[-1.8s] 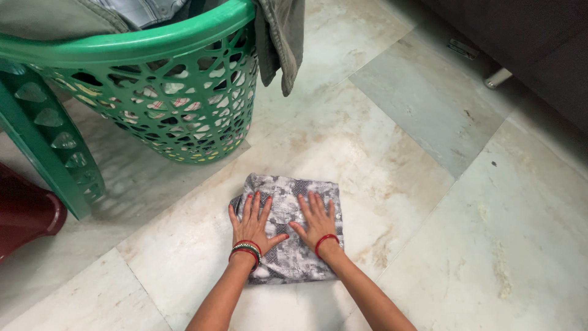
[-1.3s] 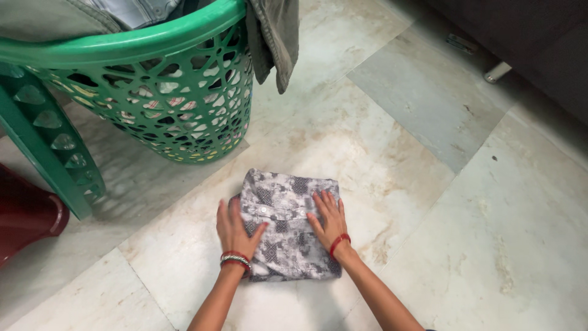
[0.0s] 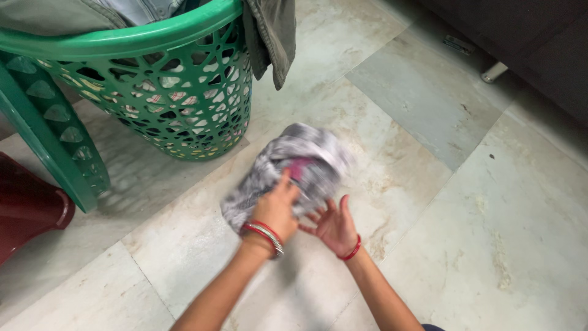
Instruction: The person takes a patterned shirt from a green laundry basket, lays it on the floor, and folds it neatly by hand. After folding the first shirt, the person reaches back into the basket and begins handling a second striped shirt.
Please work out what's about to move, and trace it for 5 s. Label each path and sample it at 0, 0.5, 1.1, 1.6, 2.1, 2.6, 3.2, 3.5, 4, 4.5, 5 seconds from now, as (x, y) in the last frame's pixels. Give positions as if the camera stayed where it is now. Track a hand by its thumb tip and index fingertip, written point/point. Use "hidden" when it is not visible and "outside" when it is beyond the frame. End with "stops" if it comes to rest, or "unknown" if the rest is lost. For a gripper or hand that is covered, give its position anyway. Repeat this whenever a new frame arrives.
grey patterned shirt with pink label: (287, 179) (293, 206) (292, 206) (291, 205) (291, 210) (291, 215) (289, 222) (283, 224) (281, 225) (310, 205) (417, 185)
left hand: (291, 217)/(294, 191) (286, 259)/(293, 240) (300, 228)/(284, 209) (301, 235)/(287, 206) (257, 221)/(252, 226) (266, 236)/(261, 226) (263, 242)/(251, 229) (257, 240)/(248, 226) (255, 242)/(247, 224) (251, 221)/(252, 216) (271, 227)/(266, 219)
right hand: (345, 199)/(322, 192) (346, 204)/(349, 200) (329, 213)/(336, 199) (325, 212)/(329, 199) (327, 213)/(327, 212) (324, 225)/(319, 214) (318, 230)/(314, 219) (311, 238)/(303, 226) (306, 239)/(298, 225) (337, 220)/(328, 206) (423, 207)/(425, 199)

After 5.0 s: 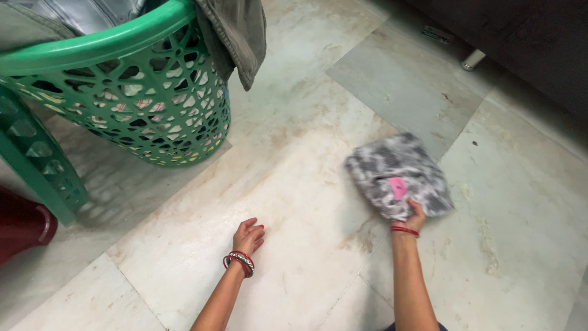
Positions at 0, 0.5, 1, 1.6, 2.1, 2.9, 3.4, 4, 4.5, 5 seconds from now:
grey patterned shirt with pink label: (400, 177) (462, 206) stops
white striped shirt: hidden hidden outside outside outside (216, 81) (238, 112) (256, 179) (245, 195) (252, 224)
left hand: (261, 228)/(256, 220) (260, 218)/(254, 209) (123, 56)/(75, 31) (122, 46)/(71, 37) (120, 47)/(73, 30) (116, 58)/(84, 39) (151, 113)/(103, 79) (207, 196)/(196, 195) (238, 152)/(240, 146) (277, 226)/(270, 218)
right hand: (411, 198)/(413, 190) (393, 196)/(387, 194) (316, 140)/(316, 138) outside outside (360, 182)/(357, 176) (349, 233)/(364, 240) (319, 246)/(325, 242) (298, 301)/(295, 281) (318, 230)/(326, 214)

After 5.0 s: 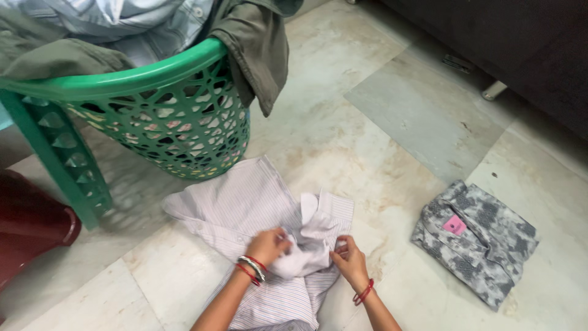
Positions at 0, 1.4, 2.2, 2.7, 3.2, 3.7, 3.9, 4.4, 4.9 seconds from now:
grey patterned shirt with pink label: (475, 240) (475, 240) (475, 240) (475, 240) (477, 235) (507, 289) (530, 326) stops
white striped shirt: (266, 241) (266, 249) (258, 242) (272, 238) (278, 225) (300, 226) (320, 234) (316, 230) (321, 234)
left hand: (290, 244)/(284, 236) (171, 212)/(143, 210) (307, 243)/(307, 245) (233, 224)/(237, 226) (259, 226)/(233, 209) (332, 265)/(326, 230) (340, 275)/(349, 239) (322, 252)/(312, 240) outside
right hand: (329, 251)/(338, 236) (336, 255)/(344, 249) (313, 261)/(318, 260) (365, 235)/(370, 239) (417, 228)/(442, 218) (446, 268)/(479, 269) (465, 282)/(504, 295) (350, 278)/(352, 267) (391, 259)/(388, 254)

